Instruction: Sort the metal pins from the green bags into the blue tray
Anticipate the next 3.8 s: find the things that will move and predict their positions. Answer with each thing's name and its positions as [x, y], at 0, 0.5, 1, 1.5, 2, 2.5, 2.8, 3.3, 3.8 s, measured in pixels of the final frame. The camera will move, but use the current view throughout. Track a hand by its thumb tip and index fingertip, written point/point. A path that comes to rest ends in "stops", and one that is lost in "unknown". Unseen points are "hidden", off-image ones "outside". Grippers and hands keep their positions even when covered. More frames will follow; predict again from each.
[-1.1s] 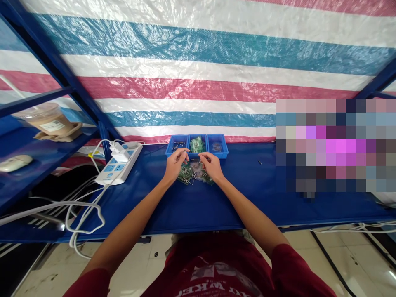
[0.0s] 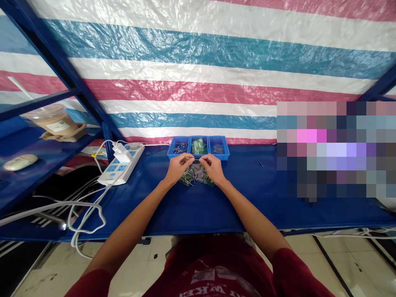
left hand: [194, 160]/[194, 159] [192, 158]/[192, 161] [191, 157]/[193, 156] [191, 157]/[190, 157] [195, 161]/[193, 159] [195, 161]/[194, 159] [192, 157]/[193, 157] [193, 160]/[195, 151] [194, 160]/[193, 160]

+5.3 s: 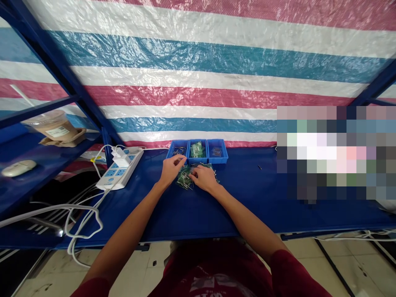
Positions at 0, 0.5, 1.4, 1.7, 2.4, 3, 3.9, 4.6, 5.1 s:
metal pin: hidden [194, 170] [196, 163] [194, 163] [195, 161] [192, 166] [196, 160] [192, 165] [181, 153]
left hand: [186, 159]/[187, 160] [186, 159]/[187, 160] [192, 165]/[191, 168] [191, 164]/[190, 168] [189, 160]/[191, 159] [191, 162]/[193, 159] [191, 163]/[194, 161] [190, 161]/[192, 161] [180, 152]/[179, 158]
right hand: [190, 175]/[194, 178] [195, 170]/[196, 173] [199, 162]/[199, 162] [198, 163]/[197, 165] [201, 160]/[198, 165] [194, 166]/[193, 169] [203, 159]/[200, 163] [195, 165]/[194, 169] [201, 160]/[197, 165]

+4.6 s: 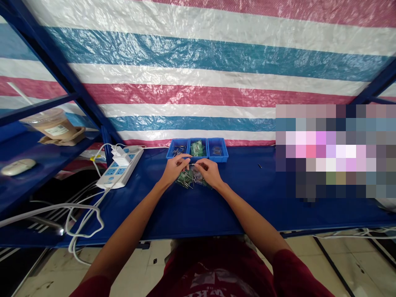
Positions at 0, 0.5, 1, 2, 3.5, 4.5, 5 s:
metal pin: [192, 164] [182, 152] hidden hidden hidden hidden hidden
left hand: [191, 160]/[192, 160] [180, 151]/[179, 157] [189, 167]/[187, 165] [187, 158]/[187, 157] [193, 163]/[188, 171] [193, 163]/[191, 162] [191, 162]/[189, 165]
right hand: [195, 164]/[195, 167] [201, 159]/[198, 163] [201, 162]/[199, 167] [196, 164]/[198, 167] [198, 162]/[197, 169] [199, 161]/[198, 166] [200, 163]/[195, 154]

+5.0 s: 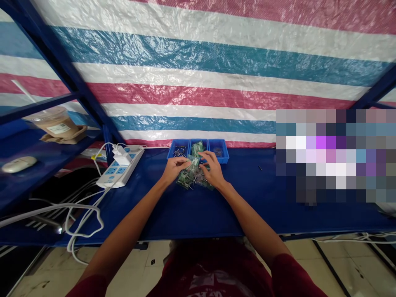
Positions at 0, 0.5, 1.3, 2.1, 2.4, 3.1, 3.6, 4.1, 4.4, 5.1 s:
small green plastic bag: [194, 163] [197, 166] [197, 163] [197, 150] stops
metal pin: hidden hidden hidden hidden hidden [207, 167] [198, 162] [195, 162] stops
left hand: [192, 162]/[189, 165] [195, 166]/[195, 165] [194, 162]/[190, 169] [180, 153]/[182, 162] [181, 154]/[183, 159] [185, 158]/[189, 159] [191, 162]/[192, 154] [191, 162]/[192, 165] stops
right hand: [201, 164]/[196, 154] [200, 163]/[198, 165] [200, 163]/[198, 162] [202, 158]/[201, 156] [209, 155]/[207, 155] [208, 165]/[208, 166] [203, 163]/[202, 164] [200, 163]/[198, 164] stops

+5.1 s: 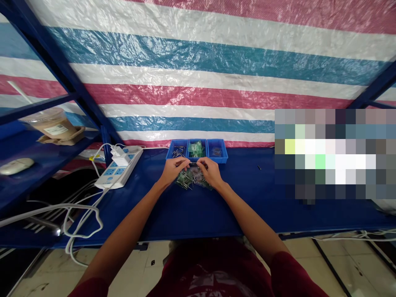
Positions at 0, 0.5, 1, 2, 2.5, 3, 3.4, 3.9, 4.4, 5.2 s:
left hand: [190, 161]/[190, 165] [192, 163]/[191, 164] [192, 163]/[191, 161] [186, 158]/[192, 154] [189, 161]/[191, 155] [191, 163]/[192, 159] [192, 163]/[192, 163] [191, 163]/[193, 160] [193, 164]/[189, 171] [190, 168]/[191, 160]

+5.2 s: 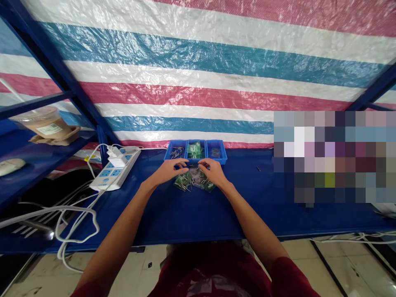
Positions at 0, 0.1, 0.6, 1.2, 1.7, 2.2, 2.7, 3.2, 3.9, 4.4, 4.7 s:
left hand: [189, 169]/[190, 162] [186, 186]/[189, 167] [187, 185]/[189, 174] [189, 175]/[189, 172] [192, 160]/[194, 161] [189, 162]/[192, 161] [190, 163]/[193, 162] [193, 166]/[194, 166] stops
right hand: [199, 166]/[197, 165] [199, 173]/[199, 167] [202, 181]/[203, 177] [202, 177]/[201, 174] [199, 160]/[198, 161] [198, 164]/[196, 163] [198, 165]/[196, 167] stops

